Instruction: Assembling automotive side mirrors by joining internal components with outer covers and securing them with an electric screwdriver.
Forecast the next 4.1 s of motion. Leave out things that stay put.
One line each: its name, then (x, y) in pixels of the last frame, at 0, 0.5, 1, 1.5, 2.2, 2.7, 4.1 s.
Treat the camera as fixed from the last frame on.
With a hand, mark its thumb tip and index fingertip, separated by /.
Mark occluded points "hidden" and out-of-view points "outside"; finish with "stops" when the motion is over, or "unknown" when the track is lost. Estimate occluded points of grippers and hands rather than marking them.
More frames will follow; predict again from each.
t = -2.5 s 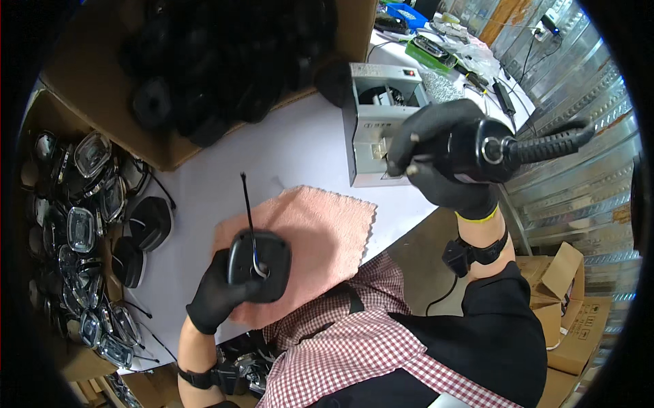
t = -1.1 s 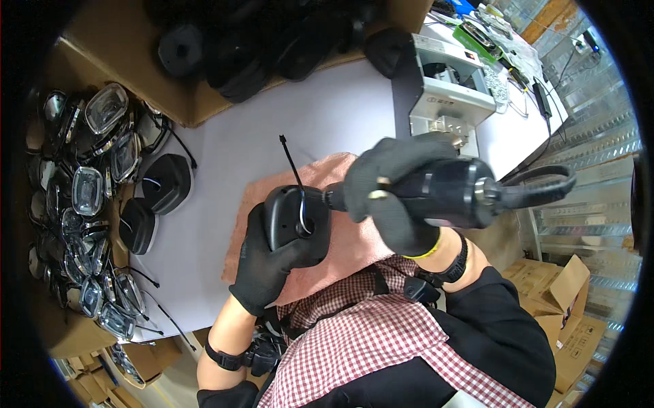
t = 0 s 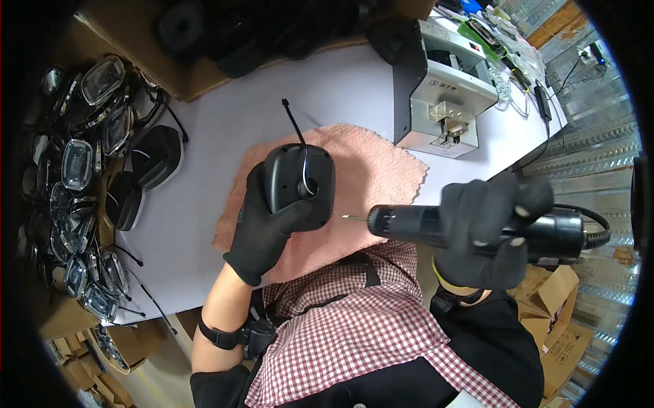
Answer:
black electric screwdriver: (475, 227) (419, 243) (423, 274) (540, 150) (439, 162) (378, 155) (421, 281)
black side mirror with wire: (299, 187) (297, 189) (296, 191) (303, 201) (307, 202) (307, 199) (317, 193)
left hand: (314, 207)/(293, 163) (312, 210)/(287, 163) (311, 211)/(289, 171) (311, 223)/(294, 178) (314, 226)/(299, 184) (322, 223)/(301, 187) (329, 226)/(297, 187)
right hand: (509, 258)/(531, 198) (431, 296)/(445, 245) (499, 279)/(516, 233) (531, 132)/(549, 118) (495, 199)/(504, 106) (344, 191)/(372, 127) (530, 281)/(512, 285)

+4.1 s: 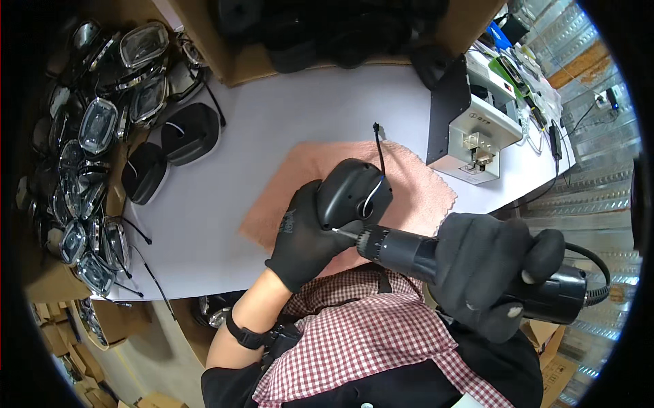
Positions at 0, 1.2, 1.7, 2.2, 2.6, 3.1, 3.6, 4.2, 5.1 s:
black electric screwdriver: (470, 270) (401, 304) (514, 264) (496, 222) (512, 225) (565, 217) (564, 167) (530, 209) (494, 205)
black side mirror with wire: (355, 196) (361, 197) (308, 264) (257, 329) hidden hidden hidden hidden hidden
black side mirror with wire: (190, 133) (190, 133) (190, 133) (190, 133) (190, 133) (196, 152) (342, 206) (351, 217) (358, 214)
left hand: (363, 229)/(335, 188) (361, 225)/(333, 194) (303, 299)/(288, 248) (263, 321)/(254, 316) (188, 136)/(178, 116) (184, 144)/(183, 128) (353, 195)/(329, 172) (362, 208)/(341, 182) (364, 206)/(349, 185)
right hand: (550, 270)/(537, 272) (399, 339)/(381, 321) (484, 294)/(494, 273) (523, 224)/(534, 188) (535, 234)/(546, 200) (583, 221)/(594, 200) (531, 160)/(550, 142) (550, 218)/(558, 181) (447, 207)/(469, 182)

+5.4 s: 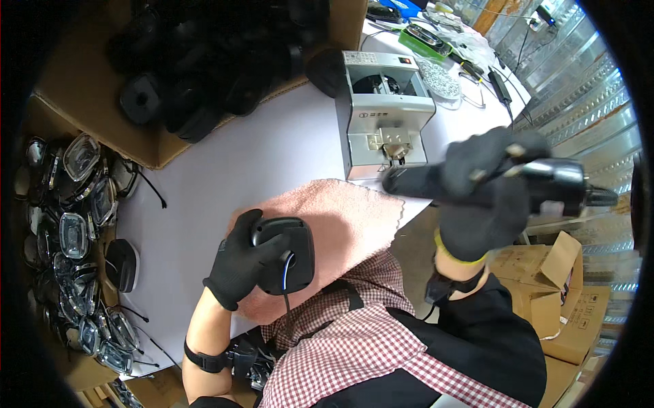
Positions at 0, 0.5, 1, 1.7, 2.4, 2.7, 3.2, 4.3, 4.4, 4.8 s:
black electric screwdriver: (485, 185) (481, 152) (369, 247) (405, 202) (430, 219) (433, 220) (426, 206) (388, 253) (380, 255) (351, 272)
black side mirror with wire: (285, 255) (288, 256) (290, 253) (267, 243) stops
left hand: (284, 239)/(266, 221) (295, 243)/(277, 226) (300, 239)/(280, 231) (279, 235)/(260, 196) (299, 258)/(293, 245) (295, 260)/(290, 247) (263, 243)/(236, 216) (259, 225)/(247, 216) (259, 224)/(248, 216) (265, 225)/(249, 219)
right hand: (502, 180)/(503, 149) (452, 145)/(469, 120) (422, 286)/(422, 208) (488, 198)/(479, 143) (532, 205)/(528, 149) (545, 209)/(541, 145) (517, 189)/(509, 147) (423, 280)/(426, 221) (411, 279)/(415, 219) (345, 302)/(361, 250)

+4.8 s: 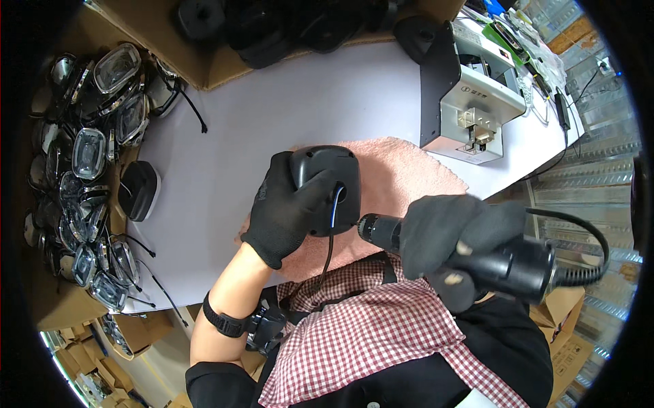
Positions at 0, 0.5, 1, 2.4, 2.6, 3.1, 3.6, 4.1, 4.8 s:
black electric screwdriver: (460, 252) (506, 273) (573, 167) (448, 175) (541, 187) (566, 170) (465, 264) (384, 286) (370, 329)
black side mirror with wire: (327, 190) (334, 199) (340, 201) (345, 207) (336, 192) (329, 178) (334, 174) (328, 177) (339, 173)
left hand: (329, 174)/(304, 164) (335, 186)/(314, 163) (338, 187)/(321, 170) (346, 197)/(334, 176) (333, 175)/(318, 160) (321, 160)/(308, 146) (336, 155)/(316, 146) (337, 159)/(315, 152) (343, 164)/(315, 150)
right hand: (443, 284)/(477, 230) (515, 315)/(507, 274) (547, 145)/(576, 132) (388, 176)/(405, 139) (560, 177)/(581, 142) (556, 148)/(572, 129) (513, 323)/(547, 265) (462, 323)/(468, 260) (372, 366)/(339, 342)

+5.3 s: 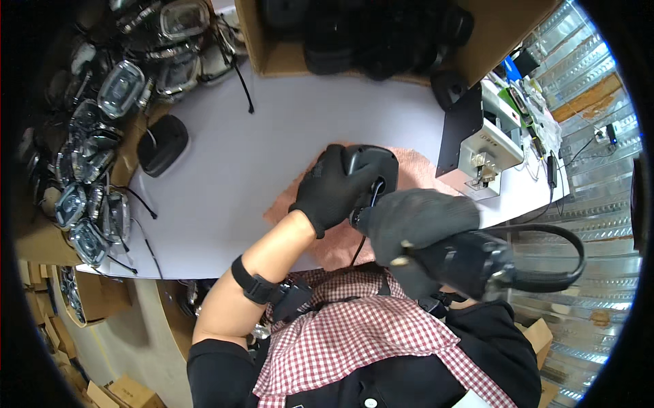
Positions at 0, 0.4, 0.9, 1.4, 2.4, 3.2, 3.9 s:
black electric screwdriver: (439, 248) (515, 191) (439, 135) (463, 108) (563, 215) (557, 188) (513, 170)
black side mirror with wire: (369, 181) (241, 318) hidden hidden hidden hidden hidden
black side mirror with wire: (162, 145) (162, 145) (162, 145) (162, 145) (351, 155) (370, 182) (365, 182)
left hand: (373, 171)/(349, 157) (227, 313)/(236, 290) (272, 322)/(271, 305) (240, 135)/(228, 118) (330, 162)/(315, 142) (359, 188)/(339, 144) (361, 191)/(330, 149)
right hand: (492, 279)/(469, 252) (540, 180)/(547, 162) (424, 121)/(438, 115) (459, 90)/(466, 84) (577, 209)/(583, 199) (522, 178)/(540, 158) (519, 166)/(522, 142)

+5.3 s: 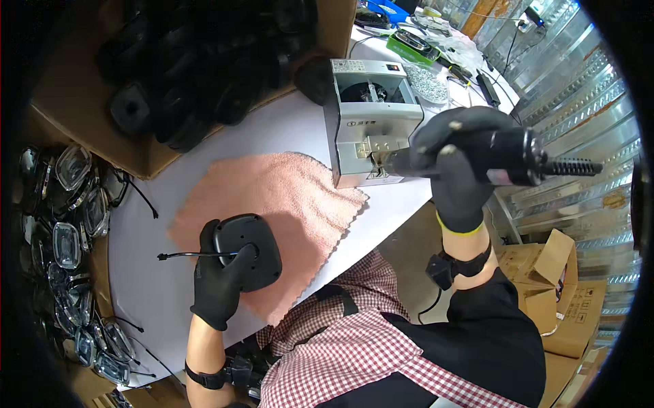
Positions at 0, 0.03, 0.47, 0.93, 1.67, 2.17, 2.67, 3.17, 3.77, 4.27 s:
black electric screwdriver: (470, 158) (472, 161) (419, 227) (338, 268) (327, 290) (363, 252) (390, 221) (410, 197) (515, 187) (469, 144)
black side mirror with wire: (249, 252) (250, 252) (248, 250) (245, 252) (248, 245) (218, 311) (216, 370) (245, 291) (265, 259) (264, 257)
left hand: (248, 250)/(226, 221) (249, 251)/(226, 221) (251, 246)/(225, 221) (256, 248)/(227, 222) (262, 241)/(228, 213) (235, 291)/(186, 273) (226, 351)/(188, 338) (270, 284)/(253, 266) (269, 258)/(240, 219) (267, 257)/(236, 224)
right hand: (446, 152)/(463, 125) (428, 155)/(449, 129) (466, 213)/(466, 179) (375, 289)/(361, 229) (319, 326)/(330, 284) unknown

